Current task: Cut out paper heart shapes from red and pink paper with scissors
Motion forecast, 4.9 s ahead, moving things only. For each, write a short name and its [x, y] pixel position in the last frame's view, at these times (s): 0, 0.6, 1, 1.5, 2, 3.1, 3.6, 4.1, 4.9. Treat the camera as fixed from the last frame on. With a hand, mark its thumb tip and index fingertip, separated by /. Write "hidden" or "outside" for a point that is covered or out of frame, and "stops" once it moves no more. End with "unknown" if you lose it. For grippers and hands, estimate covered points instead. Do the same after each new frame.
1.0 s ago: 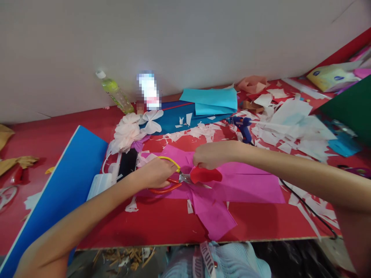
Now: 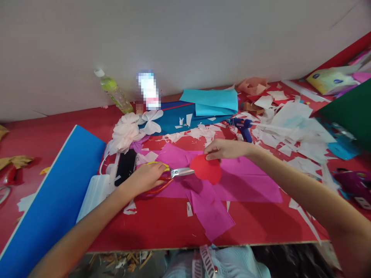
scissors with yellow and red handles: [170, 175] [162, 171] [162, 171] [162, 171] [170, 173] [183, 169] [185, 170] [181, 169] [181, 168]
red paper heart: [206, 168] [194, 178] [194, 177] [196, 176] [203, 162] [202, 160] [204, 162] stops
left hand: [164, 178]/[168, 170] [185, 170]/[181, 178] [184, 167]/[182, 173] [183, 168]/[183, 171] [162, 178]/[163, 167] [178, 185]/[182, 170] [180, 182]/[181, 170] [176, 180]/[177, 166] [174, 176]/[176, 172]
right hand: [206, 159]/[215, 163] [197, 170]/[201, 177] [197, 170]/[202, 177] [200, 170]/[206, 176] [210, 159]/[211, 167] [211, 160]/[211, 169] [213, 163]/[212, 171] [212, 162]/[212, 171] [211, 163]/[209, 168]

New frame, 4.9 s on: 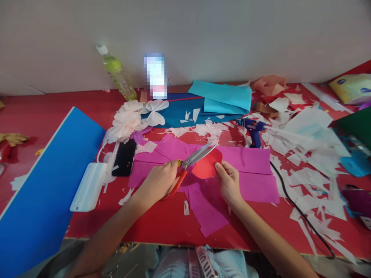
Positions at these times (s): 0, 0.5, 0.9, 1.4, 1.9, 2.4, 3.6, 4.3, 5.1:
scissors with yellow and red handles: [184, 166] [184, 165] [184, 165] [169, 155] [165, 158] stops
red paper heart: [207, 163] [207, 163] [206, 163] [201, 165] [177, 160] [163, 150] stops
pink paper heart: hidden hidden hidden hidden [198, 167] [192, 185] [235, 162] [232, 209] [208, 189]
long folded pink paper sheet: [208, 181] [208, 181] [208, 181] [208, 181] [208, 181] [208, 181] [211, 165] [209, 166] [212, 159]
pink paper offcuts: [210, 211] [210, 211] [210, 211] [210, 211] [210, 211] [210, 211] [201, 155] [199, 139] [199, 139]
left hand: [175, 173]/[177, 168] [178, 173]/[178, 168] [178, 173]/[178, 168] [167, 157]/[167, 156] [170, 158]/[169, 163] [185, 169]/[189, 160] [206, 176]/[206, 176] [198, 189]/[201, 176] [190, 160]/[190, 156]
right hand: [216, 164]/[213, 168] [215, 164]/[212, 168] [214, 164]/[212, 170] [209, 164]/[209, 173] [205, 166]/[206, 175] [198, 177]/[205, 188] [249, 160]/[249, 168] [232, 191]/[237, 199] [212, 180]/[214, 187]

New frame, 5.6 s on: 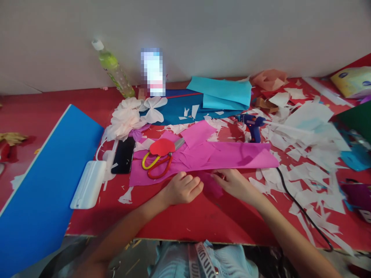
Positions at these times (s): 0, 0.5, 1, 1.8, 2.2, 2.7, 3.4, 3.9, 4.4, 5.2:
scissors with yellow and red handles: [164, 156] [164, 156] [164, 156] [165, 156] [166, 154] [153, 141] [160, 145] stops
pink paper heart: [211, 184] [209, 195] [193, 188] hidden hidden hidden hidden hidden hidden hidden
small white paper scrap: [186, 188] [186, 188] [186, 188] [186, 188] [186, 188] [186, 188] [186, 188] [186, 189] [167, 175] [158, 170]
left hand: [196, 186]/[202, 183] [203, 178]/[205, 171] [189, 179]/[198, 175] [155, 163]/[154, 159] [162, 163]/[156, 158] [153, 149]/[147, 147] [160, 151]/[154, 143] [184, 191]/[191, 181] [164, 176]/[166, 176] [156, 172]/[155, 172]
right hand: [213, 174]/[213, 180] [204, 182]/[201, 182] [213, 177]/[204, 175] [205, 172]/[199, 162] [197, 175]/[191, 159] [198, 169]/[193, 153] [198, 161]/[195, 145] [203, 182]/[196, 181] [251, 135]/[260, 129] [256, 137]/[262, 136]

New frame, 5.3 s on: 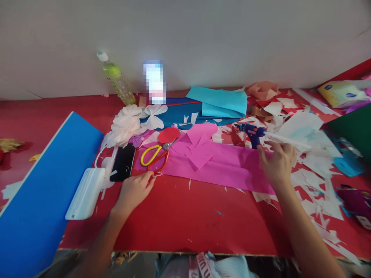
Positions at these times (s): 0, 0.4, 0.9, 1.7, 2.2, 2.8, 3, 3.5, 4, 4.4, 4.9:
scissors with yellow and red handles: [161, 151] [161, 151] [161, 151] [161, 151] [161, 151] [161, 151] [161, 151] [162, 152] [141, 157] [137, 168] [137, 171]
pink paper heart: hidden hidden [185, 198] [194, 191] [190, 166] [186, 186] stops
long folded pink paper sheet: [209, 164] [209, 164] [209, 164] [209, 164] [209, 164] [209, 164] [209, 164] [209, 163] [217, 154] [235, 156] [255, 142]
left hand: [153, 178]/[152, 177] [181, 187]/[184, 188] [186, 176]/[192, 179] [189, 187]/[189, 186] [183, 173]/[185, 171] [179, 167]/[182, 162] [176, 165]/[179, 158] [159, 158]/[156, 152] [140, 169]/[135, 161] [138, 176]/[132, 172] [139, 177]/[133, 173]
right hand: [260, 147]/[263, 145] [217, 180]/[214, 182] [191, 196]/[189, 191] [204, 182]/[202, 186] [201, 164]/[197, 160] [207, 176]/[201, 163] [208, 170]/[204, 158] [209, 161]/[209, 162] [223, 153]/[220, 154] [234, 146]/[223, 144] [233, 130]/[238, 118]

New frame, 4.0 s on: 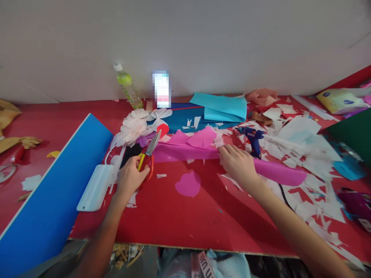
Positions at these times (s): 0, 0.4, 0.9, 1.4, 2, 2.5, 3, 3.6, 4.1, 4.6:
scissors with yellow and red handles: [147, 154] [143, 165] [143, 167] [142, 166] [141, 169] stops
long folded pink paper sheet: [217, 154] [234, 155] [250, 140] [235, 72] [204, 110] stops
pink paper offcuts: [198, 139] [198, 139] [198, 139] [198, 139] [201, 153] [191, 144] [152, 139] [164, 145] [170, 149] [170, 149]
left hand: [146, 166]/[142, 159] [143, 173]/[138, 169] [144, 174]/[139, 171] [145, 174]/[139, 171] [185, 169]/[188, 155] [179, 149]/[179, 147] [149, 141]/[147, 137] [159, 144]/[157, 137] [164, 147]/[163, 141] [164, 148]/[164, 142]
right hand: [223, 153]/[221, 154] [233, 146]/[223, 144] [230, 129]/[236, 119] [219, 69]/[226, 65] [205, 149]/[197, 144] [203, 141]/[201, 138] [178, 148]/[175, 138] [223, 166]/[220, 155] [234, 171]/[228, 158] [264, 179]/[256, 168]

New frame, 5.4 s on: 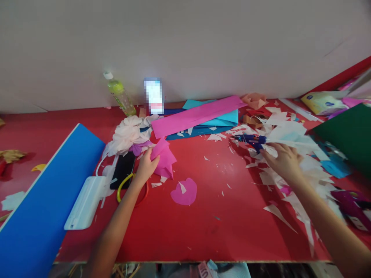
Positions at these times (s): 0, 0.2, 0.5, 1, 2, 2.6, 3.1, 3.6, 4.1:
blue hot glue gun: [255, 142] [268, 137] [291, 128] [297, 131] [220, 149] stops
pile of white paper scraps: [294, 161] [294, 161] [294, 161] [294, 161] [294, 161] [294, 161] [289, 161] [291, 146] hidden

